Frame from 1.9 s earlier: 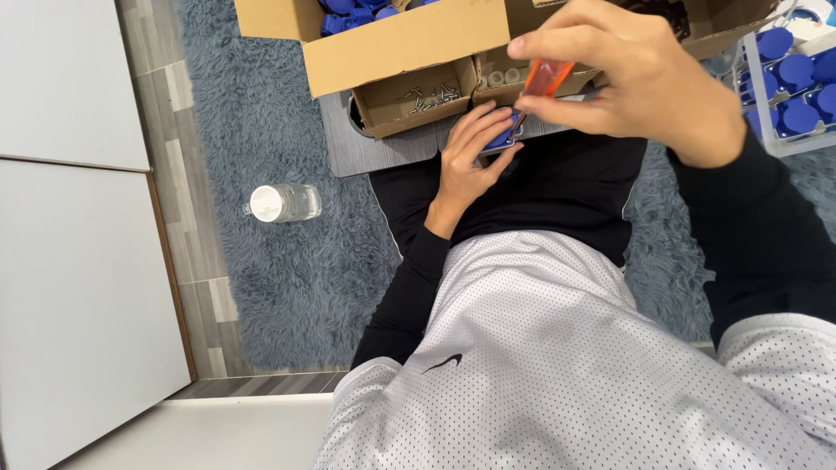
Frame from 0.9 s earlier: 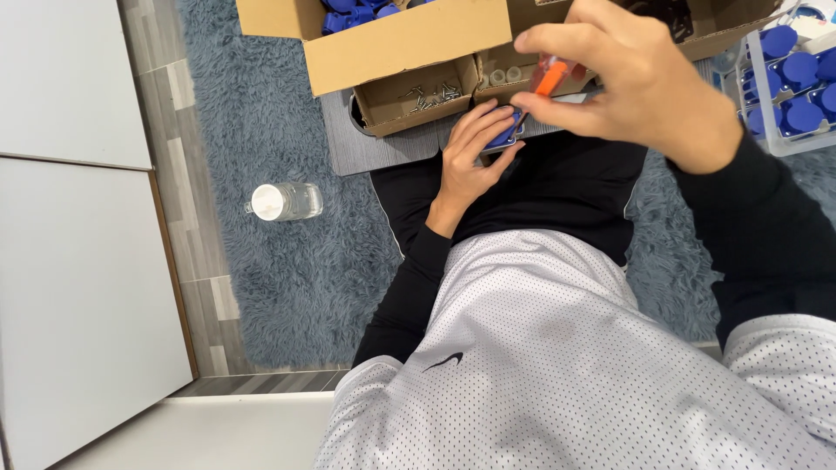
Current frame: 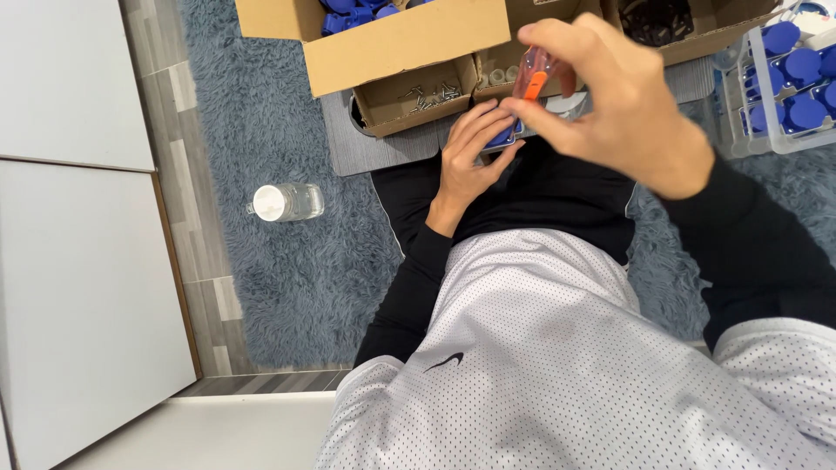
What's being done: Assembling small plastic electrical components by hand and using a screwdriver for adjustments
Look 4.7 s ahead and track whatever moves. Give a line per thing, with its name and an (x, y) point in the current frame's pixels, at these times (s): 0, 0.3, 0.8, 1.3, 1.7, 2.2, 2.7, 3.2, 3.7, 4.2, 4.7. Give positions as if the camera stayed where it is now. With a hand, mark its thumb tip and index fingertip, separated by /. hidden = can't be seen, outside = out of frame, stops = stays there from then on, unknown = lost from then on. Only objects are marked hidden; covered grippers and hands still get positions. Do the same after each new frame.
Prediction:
orange-handled screwdriver: (529, 85) (535, 86) (522, 67) (484, 72) (524, 71) (594, 75) (631, 95) (632, 109) (640, 92) (604, 49) (551, 23)
small metal screw: hidden hidden hidden hidden (417, 80) (436, 87) (443, 107) (443, 119) (463, 139) (484, 130) (515, 103)
left hand: (521, 139)/(512, 119) (519, 139)/(512, 118) (522, 140)/(514, 120) (521, 142)/(511, 120) (522, 145)/(512, 120) (451, 124)/(434, 104) (440, 118)/(436, 98) (436, 127)/(436, 117) (457, 140)/(460, 136) (485, 137)/(481, 131) (516, 137)/(502, 114)
right hand: (505, 95)/(528, 40) (514, 95)/(540, 33) (542, 68)/(580, 18) (491, 81)/(505, 45) (537, 76)/(576, 45) (638, 73)/(697, 47) (687, 93)/(742, 58) (695, 112)/(753, 69) (688, 89)/(759, 19) (618, 48)/outside (551, 5)/outside

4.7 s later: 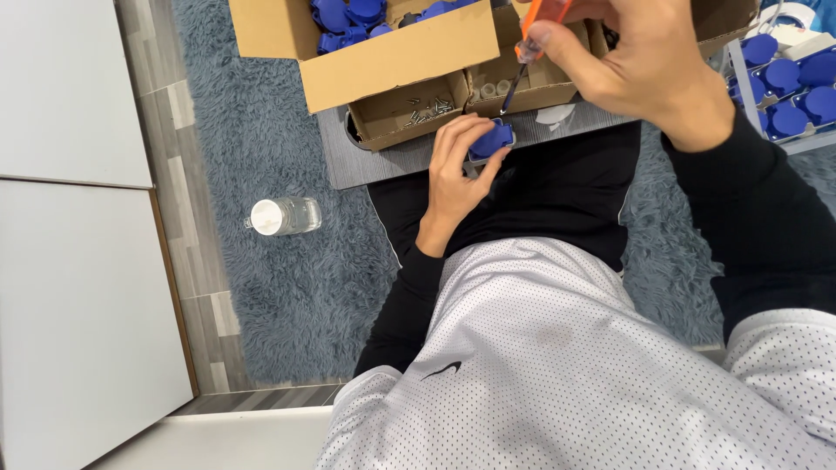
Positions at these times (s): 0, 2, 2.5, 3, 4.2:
orange-handled screwdriver: (533, 39) hidden (508, 52) (507, 50) (505, 58)

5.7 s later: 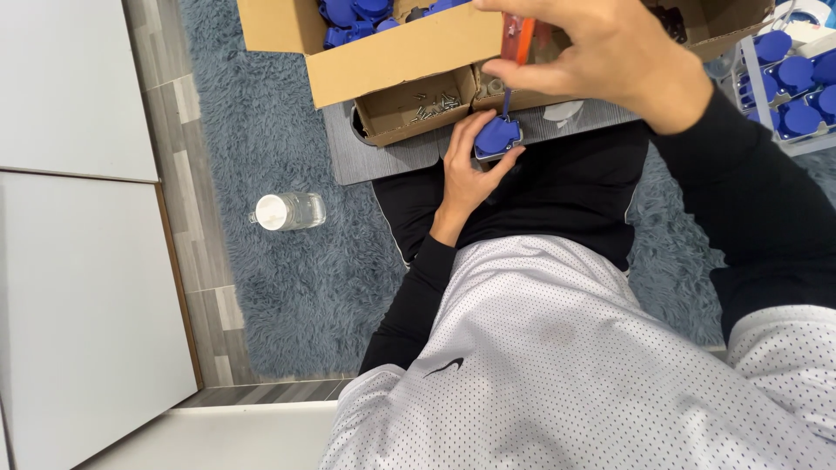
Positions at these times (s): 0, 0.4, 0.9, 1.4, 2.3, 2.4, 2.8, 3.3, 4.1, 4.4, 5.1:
orange-handled screwdriver: hidden (513, 58) (514, 61) (520, 68) (515, 63) (517, 60) (569, 47) (524, 153) (472, 179) (342, 128) (368, 91)
left hand: (520, 149)/(493, 113) (519, 148)/(492, 113) (520, 149)/(492, 114) (520, 150)/(492, 113) (520, 149)/(490, 116) (519, 149)/(490, 116) (518, 151)/(489, 115) (506, 178)/(485, 137) (479, 189)/(457, 153) (350, 134)/(266, 121) (375, 98)/(333, 80)

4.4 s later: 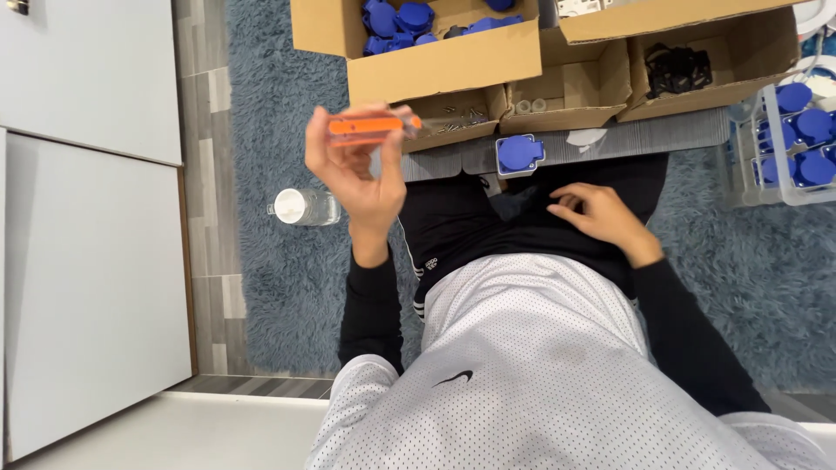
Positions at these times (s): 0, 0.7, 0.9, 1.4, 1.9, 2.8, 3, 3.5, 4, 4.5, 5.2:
orange-handled screwdriver: (392, 125) (412, 96) (412, 97) (406, 110) (399, 109) (450, 188) (462, 190) (450, 186) (448, 186) (449, 183) (446, 172)
small metal screw: hidden hidden hidden (459, 99) (458, 93) (567, 178) (557, 188) (566, 175) (551, 185) (552, 184) (544, 172)
left hand: (397, 133)/(325, 111) (417, 104)/(382, 82) (416, 105)/(383, 84) (413, 114)/(363, 93) (404, 114)/(349, 94) (450, 201)/(349, 169) (462, 204)/(376, 168) (452, 199)/(362, 165) (448, 198)/(360, 164) (448, 194)/(362, 159) (448, 184)/(372, 144)
right hand: (552, 211)/(551, 198) (544, 197)/(547, 193) (544, 197)/(547, 193) (546, 197)/(548, 191) (546, 197)/(547, 192) (559, 190)/(561, 161) (551, 195)/(549, 177) (568, 179)/(567, 163) (557, 190)/(557, 179) (557, 189)/(559, 177) (560, 184)/(547, 165)

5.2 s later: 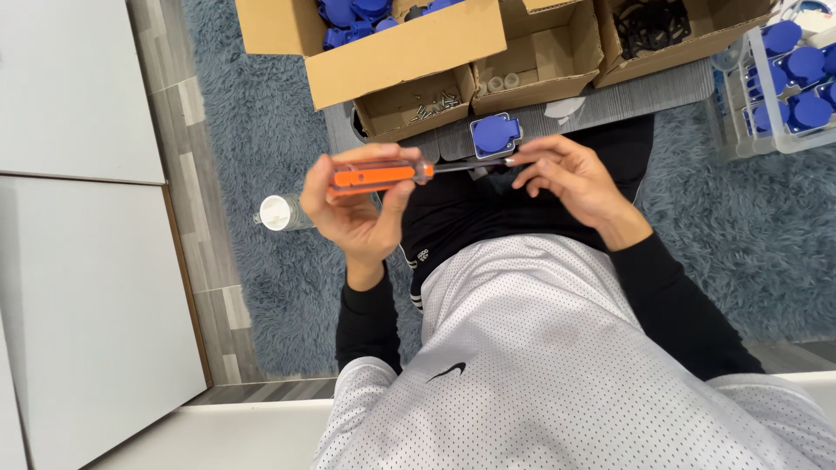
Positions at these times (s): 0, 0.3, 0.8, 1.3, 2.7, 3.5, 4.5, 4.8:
orange-handled screwdriver: (405, 172) (412, 146) (444, 138) (448, 133) (456, 139) (454, 138) (463, 147) (468, 152)
small metal screw: (508, 161) (478, 156) (488, 153) hidden hidden hidden hidden hidden
left hand: (412, 182)/(319, 154) (422, 155)/(354, 113) (460, 154)/(423, 102) (448, 142)/(431, 92) (453, 144)/(457, 105) (461, 151)/(456, 97) (484, 157)/(466, 111) (448, 150)/(475, 117)
right hand: (538, 162)/(523, 145) (554, 166)/(542, 160) (543, 164)/(540, 149) (486, 162)/(492, 125) stops

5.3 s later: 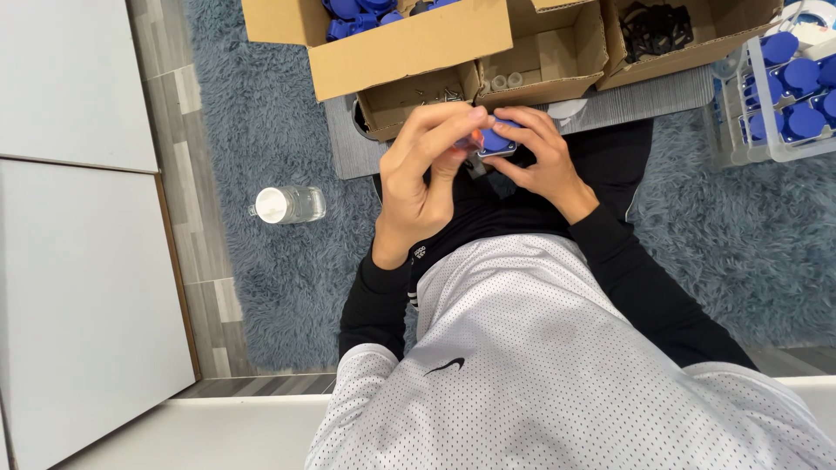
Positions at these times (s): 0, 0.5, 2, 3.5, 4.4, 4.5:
left hand: (460, 145)/(485, 110) (494, 161)/(477, 103) (485, 139)/(485, 94) (501, 156)/(487, 100) (479, 135)/(483, 97) (470, 132)/(484, 95)

